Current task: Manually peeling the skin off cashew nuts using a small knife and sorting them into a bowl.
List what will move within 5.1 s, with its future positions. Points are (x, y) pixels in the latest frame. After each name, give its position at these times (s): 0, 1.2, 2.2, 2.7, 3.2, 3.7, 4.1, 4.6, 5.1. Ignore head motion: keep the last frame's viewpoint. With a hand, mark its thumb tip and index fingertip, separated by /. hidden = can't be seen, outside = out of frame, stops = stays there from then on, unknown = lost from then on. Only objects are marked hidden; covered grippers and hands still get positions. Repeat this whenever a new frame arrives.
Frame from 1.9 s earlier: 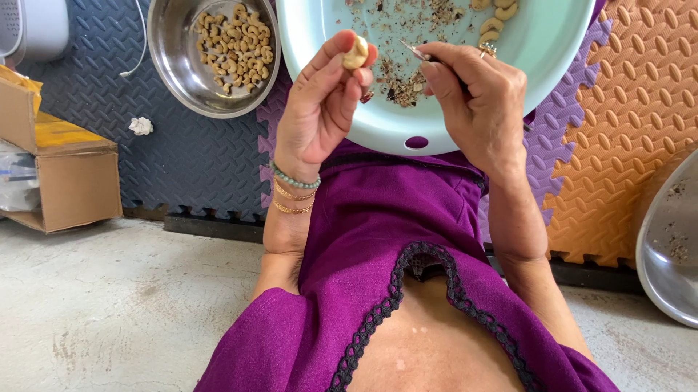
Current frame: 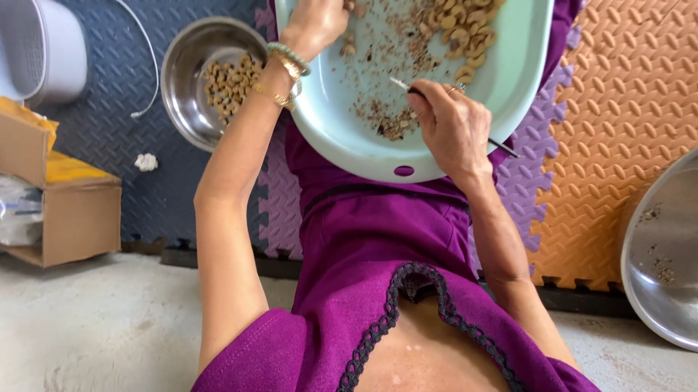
small black-handled knife: (414, 90) (412, 107) (417, 95) (405, 99) (400, 101) (401, 100) (415, 111) (402, 113) (401, 111)
left hand: (345, 12)/(352, 8) (387, 112)/(387, 72) (384, 109)/(390, 73) (363, 100)/(373, 67) (363, 101)/(374, 68) (368, 102)/(376, 69) (363, 103)/(372, 67) (371, 113)/(375, 71) (378, 111)/(372, 71)
right hand: (414, 95)/(417, 86) (407, 113)/(407, 97) (393, 99)/(398, 71) (408, 96)/(405, 84) (409, 100)/(401, 86) (403, 105)/(398, 87) (413, 110)/(410, 97) (403, 114)/(400, 97) (406, 112)/(403, 95)

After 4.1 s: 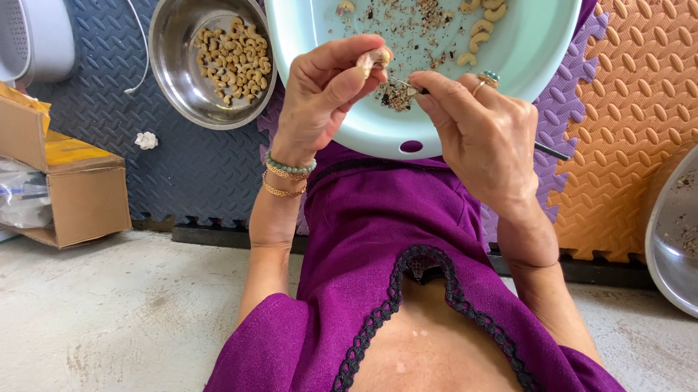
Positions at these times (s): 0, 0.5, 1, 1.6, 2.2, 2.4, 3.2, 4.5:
small black-handled knife: (421, 90) (406, 93) (406, 90) (400, 82) (408, 77) (401, 88) (404, 90) (394, 84)
left hand: (362, 82)/(372, 40) (372, 94)/(375, 45) (380, 91)/(372, 45) (377, 83)/(352, 42) (380, 87)/(360, 42) (379, 88)/(364, 45) (381, 88)/(364, 49) (372, 86)/(350, 52)
right hand: (418, 89)/(416, 74) (408, 94)/(404, 74) (411, 91)/(407, 71) (400, 87)/(398, 66) (406, 84)/(404, 63) (402, 90)/(399, 71) (409, 91)/(407, 73) (394, 91)/(393, 71)

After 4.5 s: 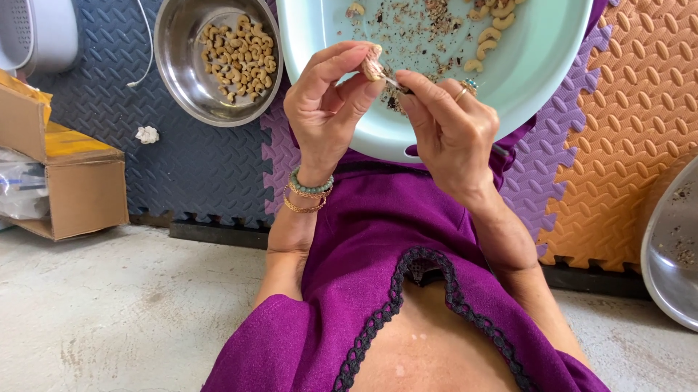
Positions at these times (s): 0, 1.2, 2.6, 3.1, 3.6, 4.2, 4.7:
small black-handled knife: (402, 88) (406, 88) (430, 81) (410, 79) (406, 85) (404, 80) (417, 50)
cashew nut: (372, 63) (382, 63) (394, 78) (387, 70) (383, 63) (381, 62) (385, 78)
left hand: (381, 90)/(361, 56) (385, 93)/(354, 36) (395, 105)/(389, 64) (391, 99)/(378, 55) (388, 93)/(372, 49) (384, 93)/(366, 53) (386, 95)/(370, 63)
right hand: (401, 96)/(402, 75) (412, 89)/(410, 72) (400, 85)/(404, 58) (408, 86)/(405, 61) (407, 84)/(405, 68) (406, 77)/(404, 62) (421, 56)/(418, 40)

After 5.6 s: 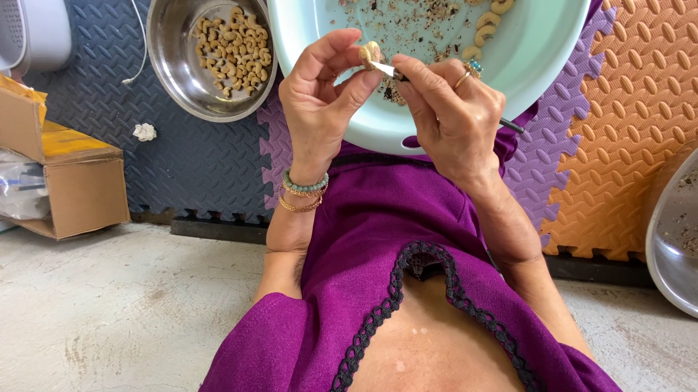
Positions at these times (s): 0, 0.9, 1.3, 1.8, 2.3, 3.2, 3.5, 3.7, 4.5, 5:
small black-handled knife: (399, 75) (416, 51) (406, 76) (421, 49) (404, 81) (406, 77) (406, 76) (404, 77) (410, 82) (407, 90)
cashew nut: (370, 54) (378, 68) (378, 62) (385, 74) (378, 61) (379, 62) (381, 62) (380, 61) (383, 70) (384, 70)
left hand: (378, 82)/(353, 35) (386, 94)/(370, 61) (385, 88)/(370, 54) (388, 100)/(374, 63) (385, 90)/(368, 49) (388, 90)/(371, 51) (388, 88)/(369, 52) (387, 87)/(367, 53) (387, 94)/(375, 53) (387, 96)/(378, 55)
right hand: (400, 78)/(399, 59) (414, 56)/(413, 36) (404, 78)/(404, 61) (416, 55)/(416, 35) (407, 79)/(406, 62) (405, 81)/(407, 62) (404, 80)/(405, 62) (403, 79)/(405, 61) (409, 87)/(409, 68) (408, 91)/(407, 74)

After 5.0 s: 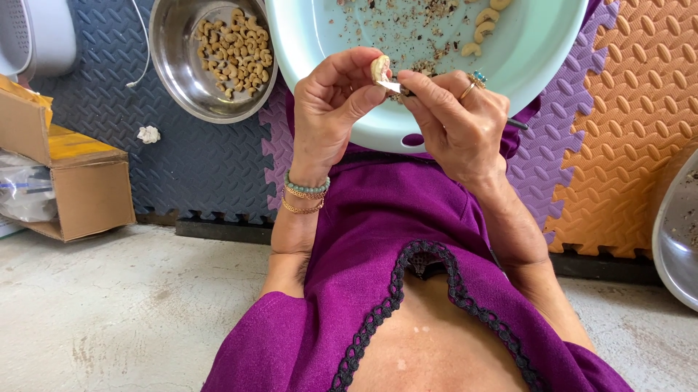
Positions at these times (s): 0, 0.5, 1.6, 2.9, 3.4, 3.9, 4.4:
small black-handled knife: (405, 90) (404, 82) (410, 81) (422, 64) (405, 81) (422, 68) (430, 83)
right hand: (406, 91)/(404, 74) (405, 82)/(405, 67) (409, 84)/(409, 66) (417, 70)/(416, 51) (405, 85)/(405, 65) (412, 77)/(413, 54) (397, 89)/(403, 67)

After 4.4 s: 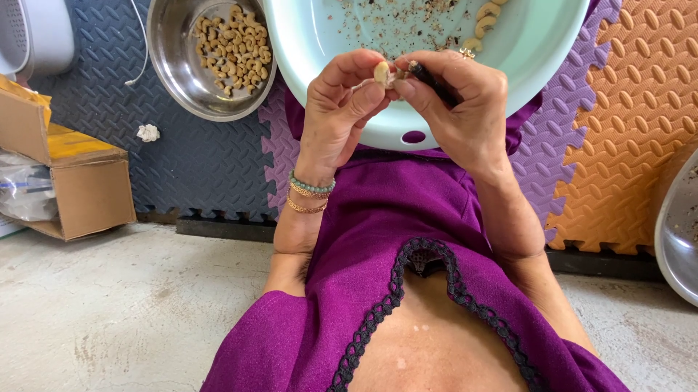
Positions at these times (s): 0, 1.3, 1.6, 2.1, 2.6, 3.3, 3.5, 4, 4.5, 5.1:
small black-handled knife: (429, 79) (411, 98) (408, 100) (403, 98) (403, 89) (398, 83) (395, 80) (400, 88) (393, 83) (397, 82)
right hand: (395, 86)/(401, 63) (409, 107)/(400, 84) (406, 109)/(400, 86) (402, 101)/(397, 83) (403, 95)/(396, 74) (399, 78)/(396, 64) (403, 70)/(395, 59) (398, 94)/(395, 72) (399, 73)/(393, 60) (397, 85)/(395, 64)

